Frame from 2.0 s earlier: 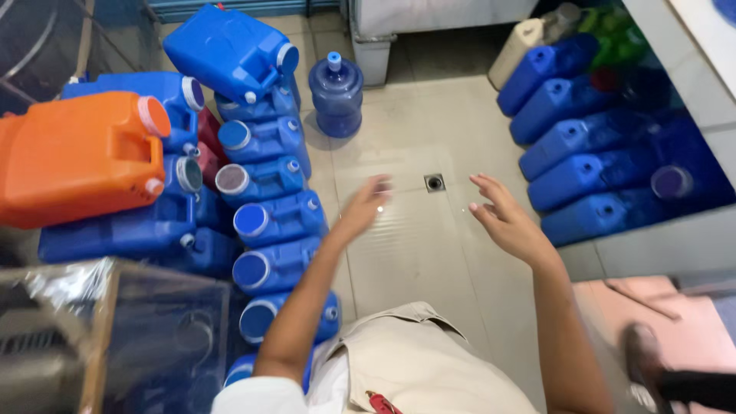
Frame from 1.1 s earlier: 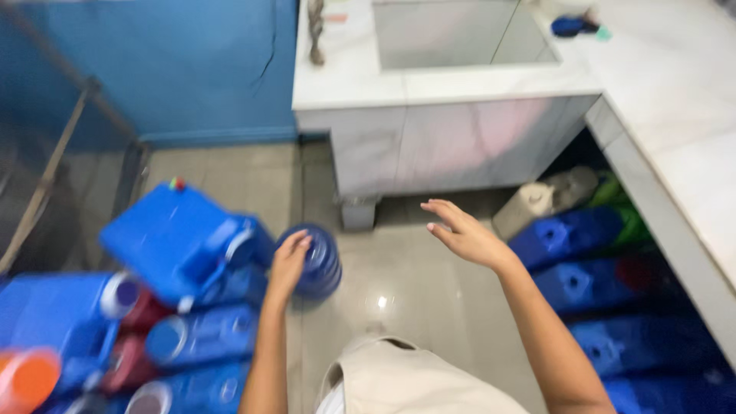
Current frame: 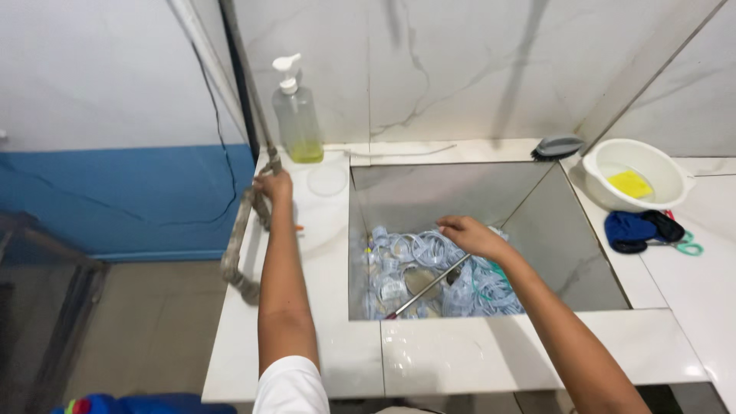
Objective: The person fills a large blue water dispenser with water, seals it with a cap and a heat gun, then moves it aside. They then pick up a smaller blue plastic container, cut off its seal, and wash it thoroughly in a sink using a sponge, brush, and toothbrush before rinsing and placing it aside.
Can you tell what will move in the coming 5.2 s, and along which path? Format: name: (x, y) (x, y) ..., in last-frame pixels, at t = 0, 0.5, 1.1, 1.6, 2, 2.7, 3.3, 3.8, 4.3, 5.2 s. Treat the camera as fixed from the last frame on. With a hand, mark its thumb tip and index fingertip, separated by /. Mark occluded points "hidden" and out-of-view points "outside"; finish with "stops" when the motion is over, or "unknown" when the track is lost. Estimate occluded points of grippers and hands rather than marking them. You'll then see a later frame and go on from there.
orange valve handle: (263, 173) (251, 182) (243, 189) (243, 189) (247, 207) hidden hidden hidden hidden hidden
left hand: (273, 164)/(262, 170) (248, 175)/(236, 180) (417, 165)/(426, 155) (338, 160)/(335, 146) (279, 211)/(258, 208) (692, 376)/(692, 357) outside unknown
right hand: (443, 231)/(439, 224) (418, 180)/(415, 184) (418, 158)/(414, 166) (418, 157)/(415, 164) (467, 221)/(469, 229) outside outside unknown

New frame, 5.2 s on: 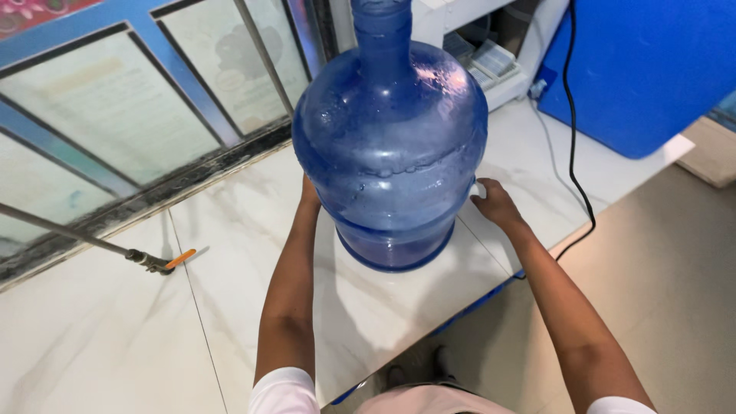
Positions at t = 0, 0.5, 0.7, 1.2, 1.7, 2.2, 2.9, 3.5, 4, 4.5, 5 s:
blue jug cap: hidden hidden hidden (490, 77) (466, 54) (465, 58) (469, 60) (472, 62) stops
left hand: (337, 152)/(325, 131) (331, 151)/(316, 133) (330, 152)/(315, 133) (334, 151)/(319, 131) (334, 152)/(320, 131) (335, 156)/(326, 138) (341, 145)/(329, 126) (346, 147)/(336, 131) (346, 147)/(339, 133) (344, 146)/(340, 134) (346, 148)/(344, 137)
right hand: (466, 192)/(476, 172) (439, 187)/(443, 161) (434, 173)/(434, 150) (505, 74)/(513, 79) (477, 62)/(468, 41) (475, 66)/(466, 47) (476, 67)/(468, 49) (479, 69)/(468, 54) (486, 71)/(473, 51) stops

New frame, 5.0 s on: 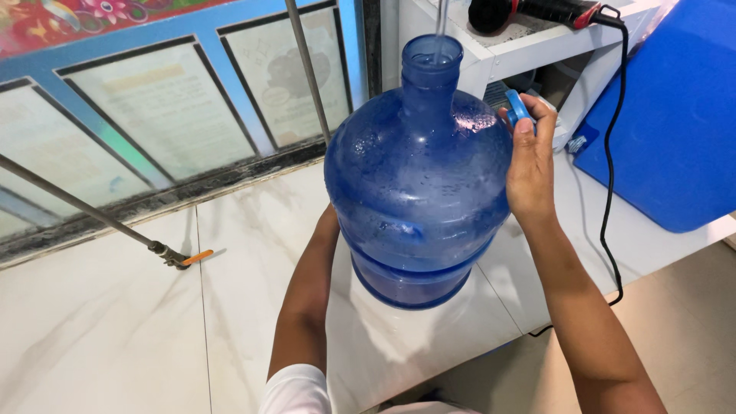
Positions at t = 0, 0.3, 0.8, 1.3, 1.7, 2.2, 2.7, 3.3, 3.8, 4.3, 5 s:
blue jug cap: (517, 109) (518, 102) (435, 56) (433, 63) (430, 60) (413, 63) stops
white shrink seal with blue print: hidden hidden hidden hidden hidden hidden hidden (478, 114) (457, 65) (290, 54) (329, 58)
left hand: (376, 169)/(376, 158) (368, 173)/(370, 164) (408, 25)/(432, 38) (418, 41)/(439, 26) (408, 45)/(427, 34) (347, 55)/(364, 50) (333, 70)/(344, 49) (335, 63)/(341, 54) (443, 36)/(455, 47) (239, 30)/(241, 36) (300, 43)/(299, 54)
right hand: (529, 120)/(519, 98) (540, 105)/(516, 87) (412, 89)/(424, 41) (417, 87)/(427, 56) (436, 103)/(441, 51) (482, 99)/(479, 96) (463, 104)/(468, 110) (488, 109)/(485, 107) (493, 70)/(493, 63) outside (371, 2)/(348, 13)

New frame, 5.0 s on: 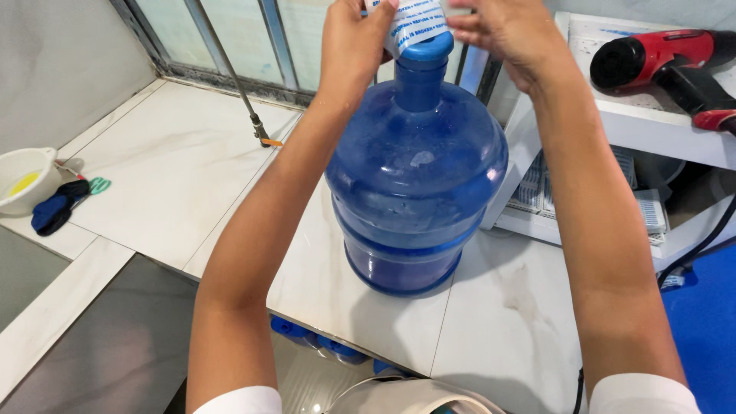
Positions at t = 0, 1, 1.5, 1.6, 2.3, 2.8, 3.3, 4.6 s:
white shrink seal with blue print: (415, 23) (420, 48) (428, 51) (429, 53) (442, 54) (451, 55) (451, 55) (445, 68)
red and black heat gun: (667, 63) (667, 63) (655, 59) (657, 58) (726, 113) (717, 124) (693, 119) (724, 110)
left hand: outside/(394, 10) (433, 85)/(382, 12) (453, 85)/(398, 23) (449, 87)/(402, 30) (458, 97)/(431, 46) (468, 87)/(426, 37) (468, 87)/(428, 37) (450, 113)/(452, 35)
right hand: outside (470, 75)/(461, 59) (628, 60)/(649, 61) (632, 60)/(653, 62) (729, 143)/(707, 147) (734, 185)/(687, 192) (704, 180)/(666, 189) outside/(691, 181)

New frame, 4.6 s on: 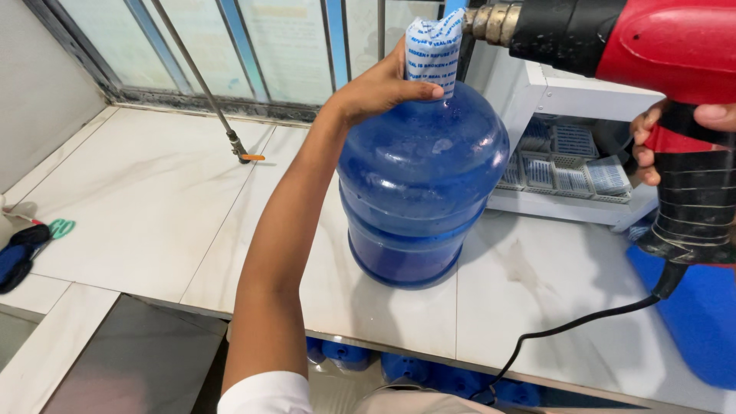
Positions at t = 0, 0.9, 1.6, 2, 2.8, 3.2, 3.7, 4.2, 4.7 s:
white shrink seal with blue print: (432, 55) (426, 56) (427, 58) (431, 56) (425, 71) (422, 86) (427, 97) (421, 62) (421, 62)
red and black heat gun: (673, 69) (629, 126) (624, 139) (616, 165) (616, 142) (610, 151) (616, 135) (608, 104) (638, 49)
left hand: (441, 97)/(431, 26) (432, 93)/(403, 58) (402, 100)/(405, 63) (413, 40)/(393, 47) (457, 27)/outside (454, 31)/(453, 36) (450, 34)/(432, 40) outside (362, 25)/(372, 23)
right hand: (697, 117)/(654, 134) (635, 170)/(605, 168) (623, 196)/(593, 187) (610, 220)/(583, 206) (620, 178)/(579, 183) (613, 189)/(570, 191) (617, 176)/(583, 180) (610, 150)/(571, 156) (627, 95)/(616, 88)

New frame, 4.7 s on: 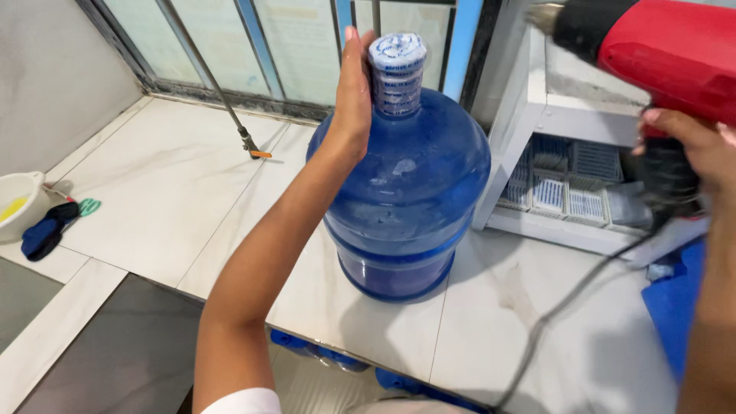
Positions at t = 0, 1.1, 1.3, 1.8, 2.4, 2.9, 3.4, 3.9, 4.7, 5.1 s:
large round blue water jug: (398, 187) (398, 187) (397, 184) (406, 199) (454, 294) outside outside outside outside outside
white shrink seal with blue print: (397, 74) (397, 74) (401, 79) (395, 123) (529, 401) outside outside outside outside outside
red and black heat gun: (667, 63) (650, 101) (650, 101) (650, 101) (650, 101) (650, 101) hidden hidden hidden hidden
left hand: (347, 32)/(369, 27) (301, 64)/(346, 31) (262, 124)/(295, 109) (363, 220)/(379, 222) (383, 210)/(403, 218) (364, 277)/(379, 295) outside outside (698, 410)/(670, 413) (662, 389)/(636, 393)
right hand: (655, 115)/(646, 105) (476, 57)/(470, 27) (426, 20)/(391, 41) (428, 69)/(395, 86) outside/(563, 364) unknown

